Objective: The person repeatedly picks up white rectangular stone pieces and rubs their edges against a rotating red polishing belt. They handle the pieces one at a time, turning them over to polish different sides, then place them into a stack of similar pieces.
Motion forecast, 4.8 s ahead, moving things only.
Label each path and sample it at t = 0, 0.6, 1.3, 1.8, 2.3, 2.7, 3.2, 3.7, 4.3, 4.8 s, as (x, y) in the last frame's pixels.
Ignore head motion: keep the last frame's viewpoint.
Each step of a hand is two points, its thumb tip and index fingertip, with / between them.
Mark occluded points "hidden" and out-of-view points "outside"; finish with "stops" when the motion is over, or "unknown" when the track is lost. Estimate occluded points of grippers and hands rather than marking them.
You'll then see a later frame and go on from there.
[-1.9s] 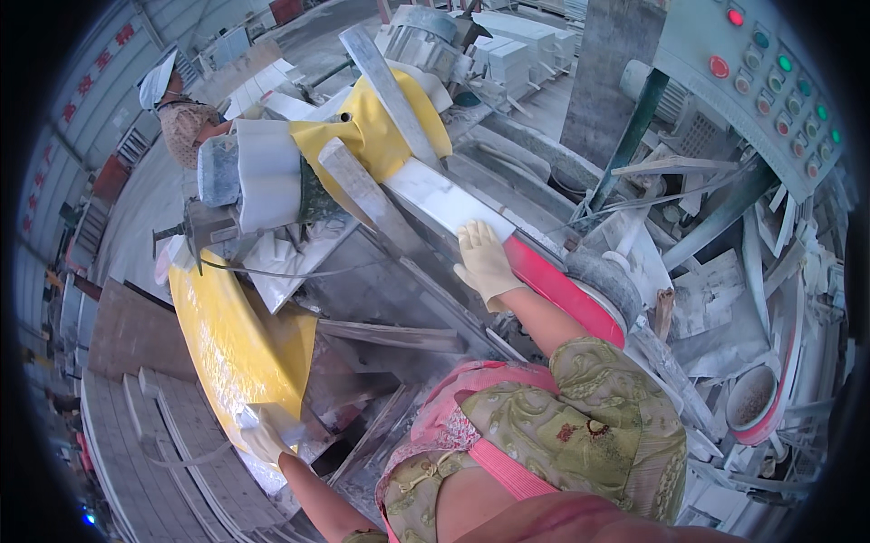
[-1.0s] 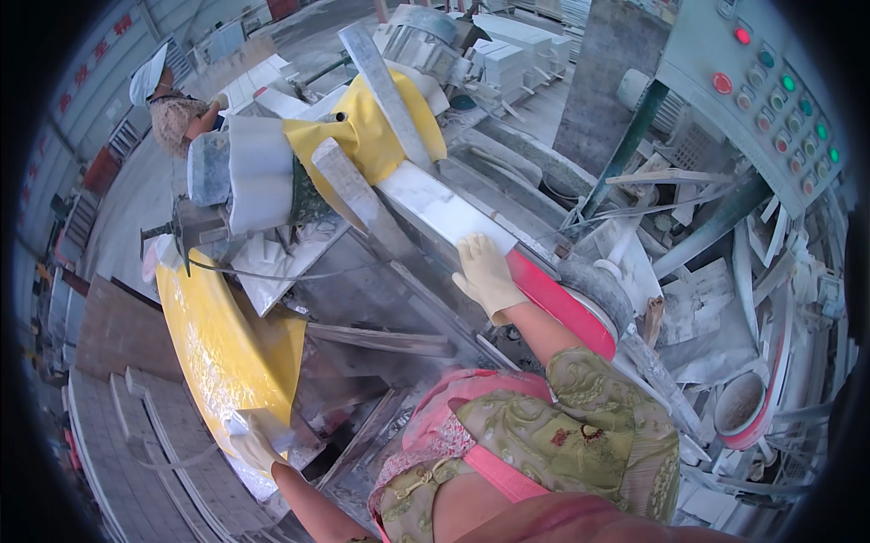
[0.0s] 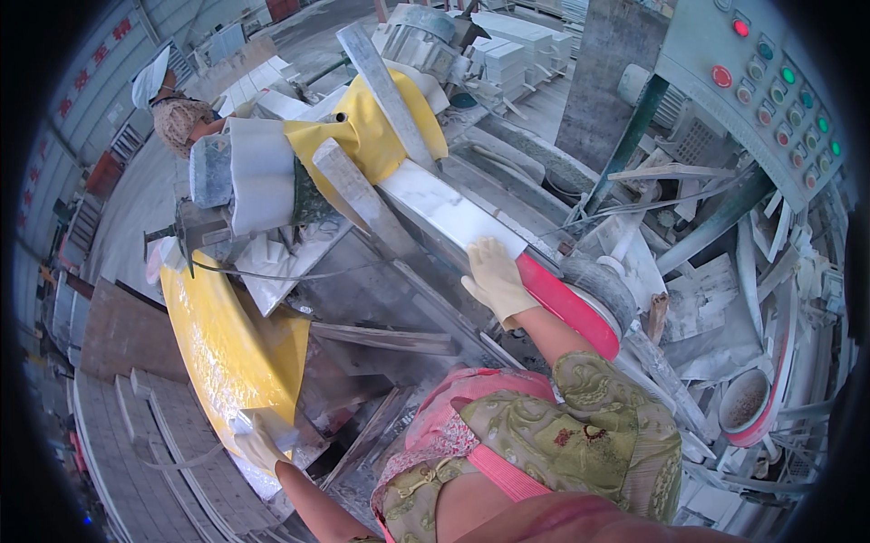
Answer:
white stone tile: (500, 243) (505, 246) (510, 250) (515, 255) (519, 256) (523, 259) (533, 276) stops
left hand: (255, 415)/(244, 431) (253, 414)/(244, 431) (255, 414)/(243, 430) (254, 414)/(243, 430) (255, 413)/(242, 429) (255, 414)/(245, 432) (263, 421)/(247, 441) (268, 433)/(249, 450) (266, 426)/(248, 446) (256, 416)/(243, 434)
right hand: (466, 276)/(473, 251) (470, 280)/(478, 254) (474, 286)/(484, 254) (478, 287)/(488, 259) (481, 288)/(490, 264) (486, 294)/(494, 264) (543, 310)/(540, 268) (551, 311)/(545, 265) (545, 309)/(547, 266) (532, 300)/(532, 263)

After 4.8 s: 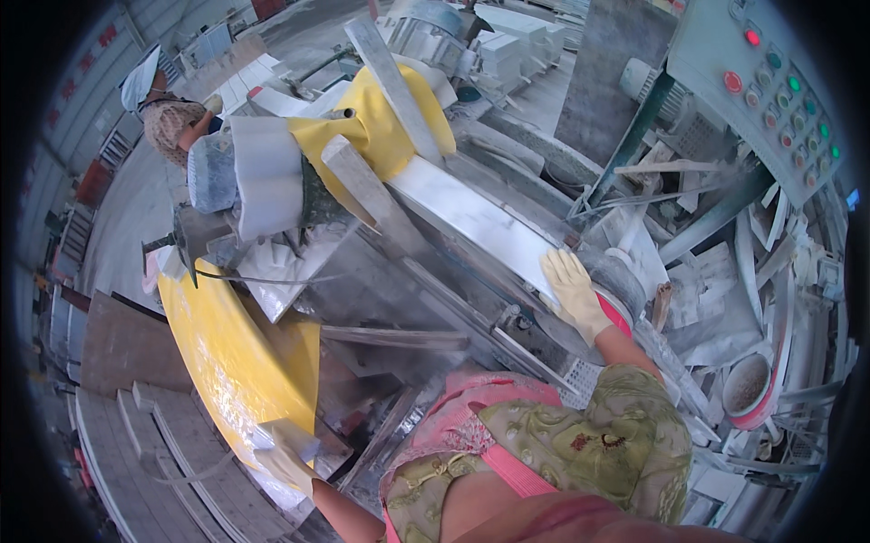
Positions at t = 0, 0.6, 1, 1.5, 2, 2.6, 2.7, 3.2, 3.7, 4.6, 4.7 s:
white stone tile: (549, 270) (533, 257) (514, 247) (462, 244) (288, 418) hidden hidden hidden hidden hidden hidden
white stone tile: hidden hidden hidden (493, 241) (493, 241) (493, 241) (493, 241) (500, 238) (475, 219) (317, 338) (290, 386)
right hand: (546, 294)/(545, 258) (529, 278)/(519, 244) (520, 267)/(503, 236) (455, 262)/(464, 253) (284, 432)/(282, 408) (355, 379)/(339, 361) (418, 307)/(406, 292) (516, 265)/(502, 227) (487, 242)/(473, 216) (328, 330)/(329, 333) (290, 381)/(294, 384)

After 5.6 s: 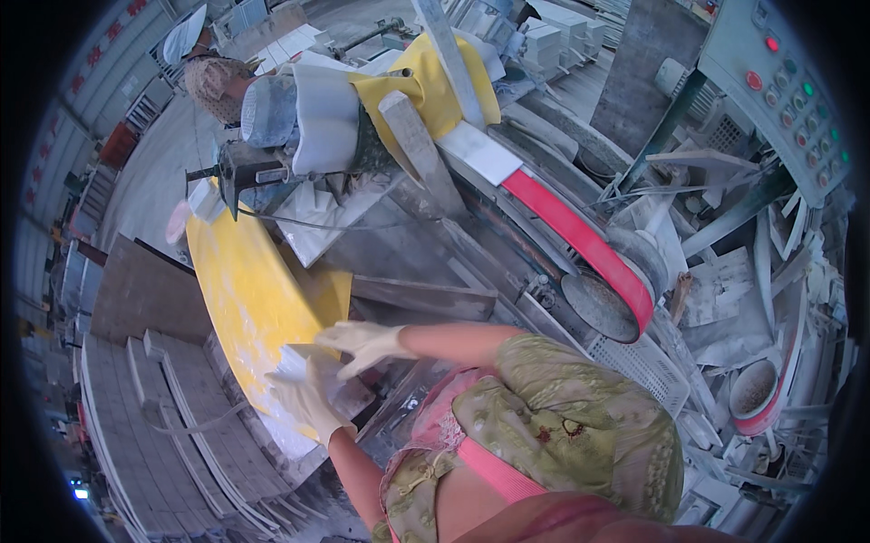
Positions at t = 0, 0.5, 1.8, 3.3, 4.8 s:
stack of white stone tiles: (304, 369) (304, 369) (304, 369) (304, 369) (306, 388)
white stone tile: (498, 163) (498, 163) (505, 174) (313, 354) hidden
left hand: (314, 360)/(263, 374) (305, 364)/(261, 378) (308, 368)/(263, 381) (309, 352)/(264, 368) (322, 386)/(264, 365)
right hand: (345, 376)/(319, 333) (516, 194)/(514, 176) (508, 189)/(501, 176) (325, 378)/(313, 343) (343, 417)/(320, 384)

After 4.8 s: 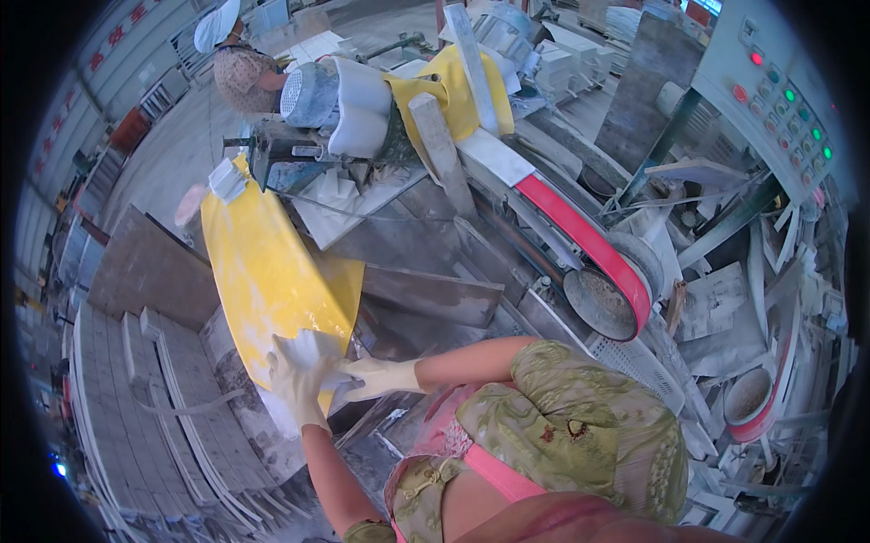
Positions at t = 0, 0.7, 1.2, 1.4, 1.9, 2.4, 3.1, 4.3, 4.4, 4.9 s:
left hand: (328, 363)/(272, 337) (331, 361)/(273, 337) (321, 377)/(279, 397) (308, 387)/(297, 406) (301, 385)/(294, 397) (318, 398)/(304, 405) (312, 399)/(300, 396) (336, 383)/(268, 365) stops
right hand: (345, 397)/(326, 363) (293, 343)/(288, 324) (291, 349)/(287, 342) (287, 346)/(283, 343) (301, 353)/(291, 347) (295, 348)/(291, 342) (296, 332)/(290, 319) (294, 340)/(286, 339) (296, 338)/(289, 341) (301, 345)/(291, 349)

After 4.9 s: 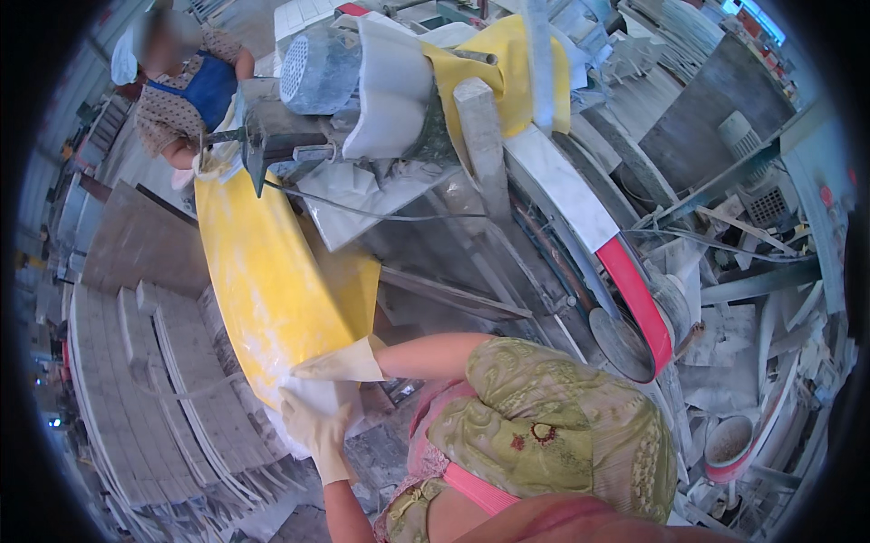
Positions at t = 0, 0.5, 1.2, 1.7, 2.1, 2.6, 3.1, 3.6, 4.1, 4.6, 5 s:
stack of white stone tiles: (319, 399) (321, 395) (317, 399) (295, 410) (263, 491) (246, 510) (186, 486) (156, 406) (153, 317) stops
left hand: (344, 411)/(276, 390) (345, 408)/(276, 389) (346, 403)/(289, 391) (320, 396)/(278, 383) (278, 474)/(269, 446) (252, 516)/(251, 502) (198, 485)/(201, 470) (160, 409)/(160, 398) (158, 332)/(147, 303) (157, 328)/(151, 301) (132, 327)/(125, 321)
right hand: (310, 377)/(298, 371) (312, 378)/(297, 371) (317, 366)/(307, 360) (326, 366)/(319, 363) (278, 461)/(278, 433) (244, 493)/(248, 482) (188, 479)/(193, 466) (168, 410)/(174, 401) (166, 340)/(177, 327) (163, 331)/(165, 307) (161, 324)/(170, 304)

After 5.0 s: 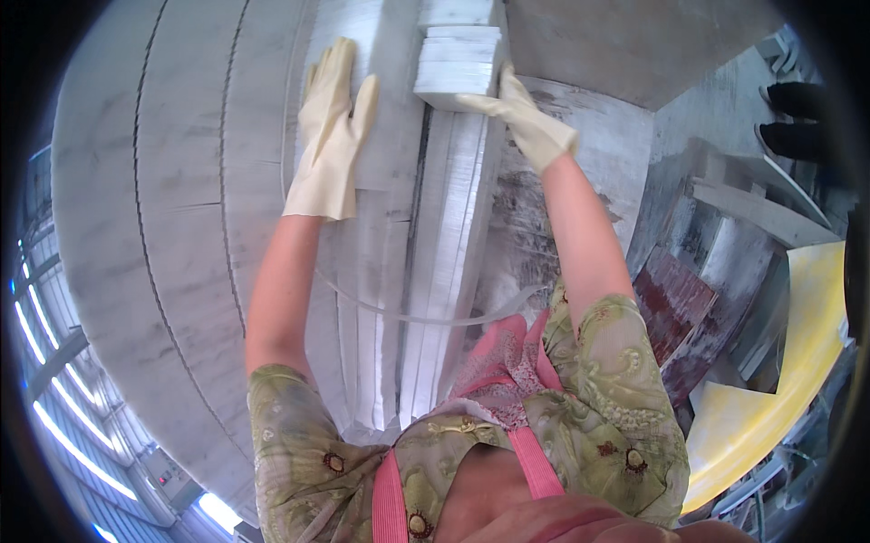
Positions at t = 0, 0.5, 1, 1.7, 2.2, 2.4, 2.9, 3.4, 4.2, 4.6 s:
left hand: (384, 64)/(356, 28) (391, 75)/(358, 42) (402, 73)/(367, 42) (399, 68)/(372, 42) (392, 66)/(363, 40) (388, 66)/(360, 41) stops
right hand: (462, 97)/(504, 64) (484, 25)/(504, 27) (442, 50)/(446, 11) (458, 63)/(445, 27) (500, 56)/(504, 55) (497, 14)/outside (445, 33)/outside outside (451, 35)/outside (494, 26)/(493, 10)

